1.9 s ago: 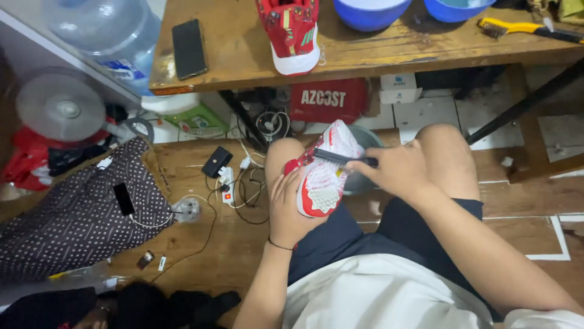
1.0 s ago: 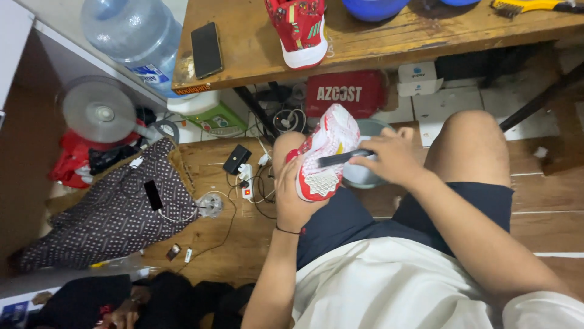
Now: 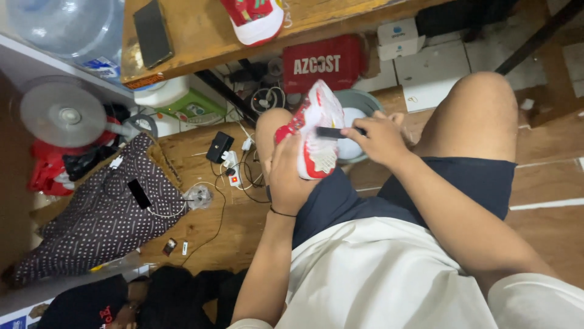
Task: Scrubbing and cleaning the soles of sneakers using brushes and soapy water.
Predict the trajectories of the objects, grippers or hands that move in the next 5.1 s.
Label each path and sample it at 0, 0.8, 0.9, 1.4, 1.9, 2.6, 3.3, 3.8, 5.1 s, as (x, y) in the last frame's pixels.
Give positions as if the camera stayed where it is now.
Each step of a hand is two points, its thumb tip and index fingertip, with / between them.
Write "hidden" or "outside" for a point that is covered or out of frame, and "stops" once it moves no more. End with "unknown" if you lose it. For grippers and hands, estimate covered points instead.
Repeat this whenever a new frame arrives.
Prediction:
red and white sneaker: (316, 129) (322, 130) (323, 130) (324, 127) (326, 126) (329, 125) (326, 127) (322, 129) (282, 141)
black scrub brush with white bristles: (342, 133) (355, 135) (354, 140) (354, 140) (351, 141) (352, 136) (350, 134) (348, 135) (309, 151)
left hand: (326, 167)/(301, 135) (331, 163)/(315, 137) (330, 162)/(315, 137) (332, 164)/(313, 134) (334, 165)/(313, 133) (337, 165)/(314, 132) (333, 168)/(308, 132) (330, 168)/(301, 135) (296, 187)/(256, 163)
right hand: (342, 130)/(353, 136) (356, 136)/(368, 131) (355, 140)/(365, 136) (355, 141)/(367, 142) (351, 143)/(362, 143) (354, 138)/(365, 139) (350, 136)/(363, 140) (351, 138)/(365, 139) (313, 153)/(332, 143)

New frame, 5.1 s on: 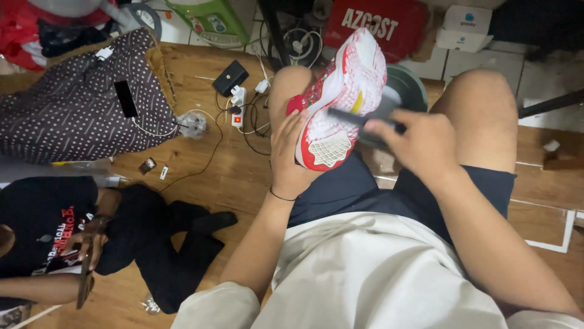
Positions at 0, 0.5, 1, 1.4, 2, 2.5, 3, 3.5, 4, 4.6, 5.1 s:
red and white sneaker: (341, 101) (353, 99) (359, 98) (369, 101) (376, 82) (382, 86) (393, 81) (415, 109) (426, 132) (428, 133) (411, 124)
black scrub brush with white bristles: (363, 122) (368, 129) (375, 137) (405, 120) (404, 126) (412, 114) (442, 107) (484, 128) (500, 126) (528, 118) (487, 129)
left hand: (335, 157)/(305, 116) (342, 156)/(316, 117) (346, 149)/(331, 118) (351, 145)/(348, 120) (352, 123)/(358, 99) (353, 127)/(352, 101) (381, 131)/(364, 87) (422, 162)/(361, 120) (436, 198)/(401, 153) (400, 162)/(373, 137) (378, 173)/(399, 163)
right hand: (370, 126)/(390, 121) (374, 132)/(393, 127) (380, 141)/(395, 136) (408, 123)/(423, 125) (408, 131)/(426, 129) (416, 116)/(429, 128) (448, 109)/(456, 117) (474, 156)/(457, 167) (439, 166)/(448, 134) (461, 169)/(482, 166) (431, 198)/(458, 177)

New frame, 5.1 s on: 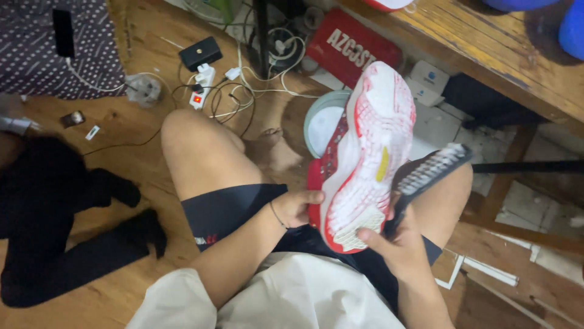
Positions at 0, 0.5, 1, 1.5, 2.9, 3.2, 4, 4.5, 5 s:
red and white sneaker: (362, 160) (353, 161) (354, 164) (353, 163) (352, 166) (351, 164) (351, 161) (352, 160) (353, 166)
black scrub brush with white bristles: (422, 183) (434, 207) (392, 207) (394, 199) (396, 189) (394, 194) (399, 178) (383, 192) (389, 197)
left hand: (323, 197)/(344, 192) (327, 199)/(339, 175) (333, 207)/(338, 182) (323, 202)/(340, 171) (336, 201)/(338, 177) (332, 193)/(337, 175) (325, 191)/(331, 175) stops
right hand: (363, 232)/(389, 219) (425, 224)/(443, 217) (386, 215)/(417, 201) (390, 214)/(415, 199) (391, 196)/(416, 185) (393, 195)/(416, 182) (387, 179)/(408, 170) (365, 204)/(391, 184) (372, 212)/(404, 189)

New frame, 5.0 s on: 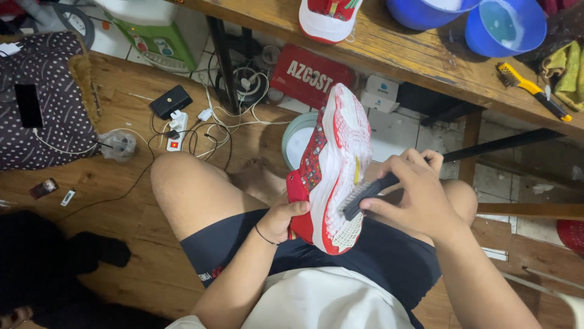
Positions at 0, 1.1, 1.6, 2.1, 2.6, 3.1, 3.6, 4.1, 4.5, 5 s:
red and white sneaker: (334, 170) (336, 170) (337, 171) (335, 172) (334, 173) (331, 168) (322, 174) (328, 185) (329, 195) (324, 186)
black scrub brush with white bristles: (370, 191) (369, 196) (377, 174) (354, 220) (373, 179) (361, 202) (359, 196) (374, 172) (374, 176) (364, 181)
left hand: (315, 199)/(319, 182) (313, 206)/(319, 190) (315, 200)/(321, 182) (313, 206)/(320, 185) (312, 199)/(319, 185) (303, 193)/(315, 181) (292, 178)/(311, 179) (302, 191)/(317, 194) (302, 198)/(316, 203) (304, 190)/(316, 194)
right hand: (359, 206)/(381, 181) (354, 211)/(378, 184) (365, 179)/(389, 166) (338, 240)/(363, 204) (361, 183)/(388, 172) (348, 216)/(367, 190) (348, 208)/(367, 189) (366, 187)/(387, 167) (367, 197)/(375, 167) (358, 201)/(365, 172)

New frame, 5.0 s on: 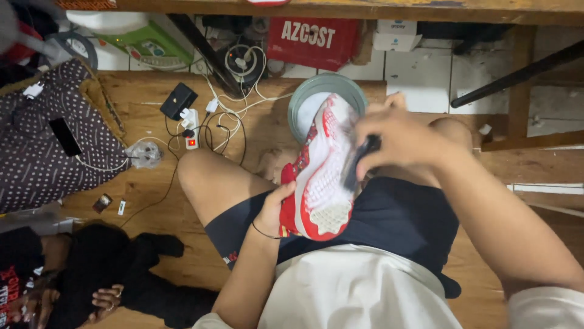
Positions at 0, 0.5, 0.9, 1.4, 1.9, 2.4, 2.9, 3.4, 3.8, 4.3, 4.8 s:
red and white sneaker: (321, 169) (315, 163) (316, 160) (316, 162) (312, 158) (307, 153) (313, 159) (311, 157) (315, 159) (322, 165) (326, 170)
black scrub brush with white bristles: (360, 157) (344, 164) (356, 128) (358, 157) (348, 161) (351, 128) (350, 153) (334, 150) (344, 126) (349, 110) (350, 114)
left hand: (299, 179)/(315, 178) (292, 170)/(307, 167) (289, 166)/(306, 165) (290, 168)/(303, 165) (281, 164)/(300, 161) (274, 163)/(295, 159) (281, 168)/(304, 165) (280, 166)/(299, 162) (285, 169)/(304, 167) (294, 182)/(308, 179) (303, 180)/(314, 177)
right hand: (356, 181)/(361, 146) (338, 185)/(347, 156) (345, 135)/(368, 126) (347, 176)/(364, 152) (339, 176)/(359, 155) (343, 133)/(365, 124) (341, 172)/(358, 145) (324, 163)/(345, 145) (334, 135)/(357, 121) (337, 123)/(363, 106) (338, 128)/(364, 110)

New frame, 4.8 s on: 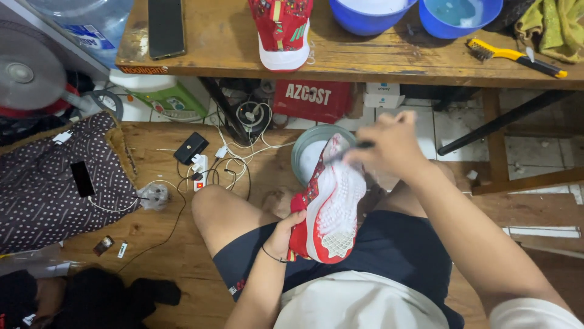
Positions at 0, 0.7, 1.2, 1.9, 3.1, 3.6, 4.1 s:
red and white sneaker: (330, 199) (320, 188) (316, 188) (309, 182) (314, 186) (318, 186) (322, 187)
black scrub brush with white bristles: (350, 151) (346, 186) (357, 164) (349, 188) (347, 209) (344, 200) (350, 174)
left hand: (310, 207)/(320, 206) (297, 196)/(311, 198) (291, 194)/(305, 194) (280, 188)/(306, 194) (307, 191)/(306, 193) (310, 194)/(308, 193) (306, 194)/(312, 193)
right hand: (341, 162)/(362, 148) (339, 196)/(352, 183) (353, 168)/(368, 163) (340, 198)/(353, 188) (340, 224)/(352, 205) (337, 210)/(351, 195) (343, 182)/(360, 176)

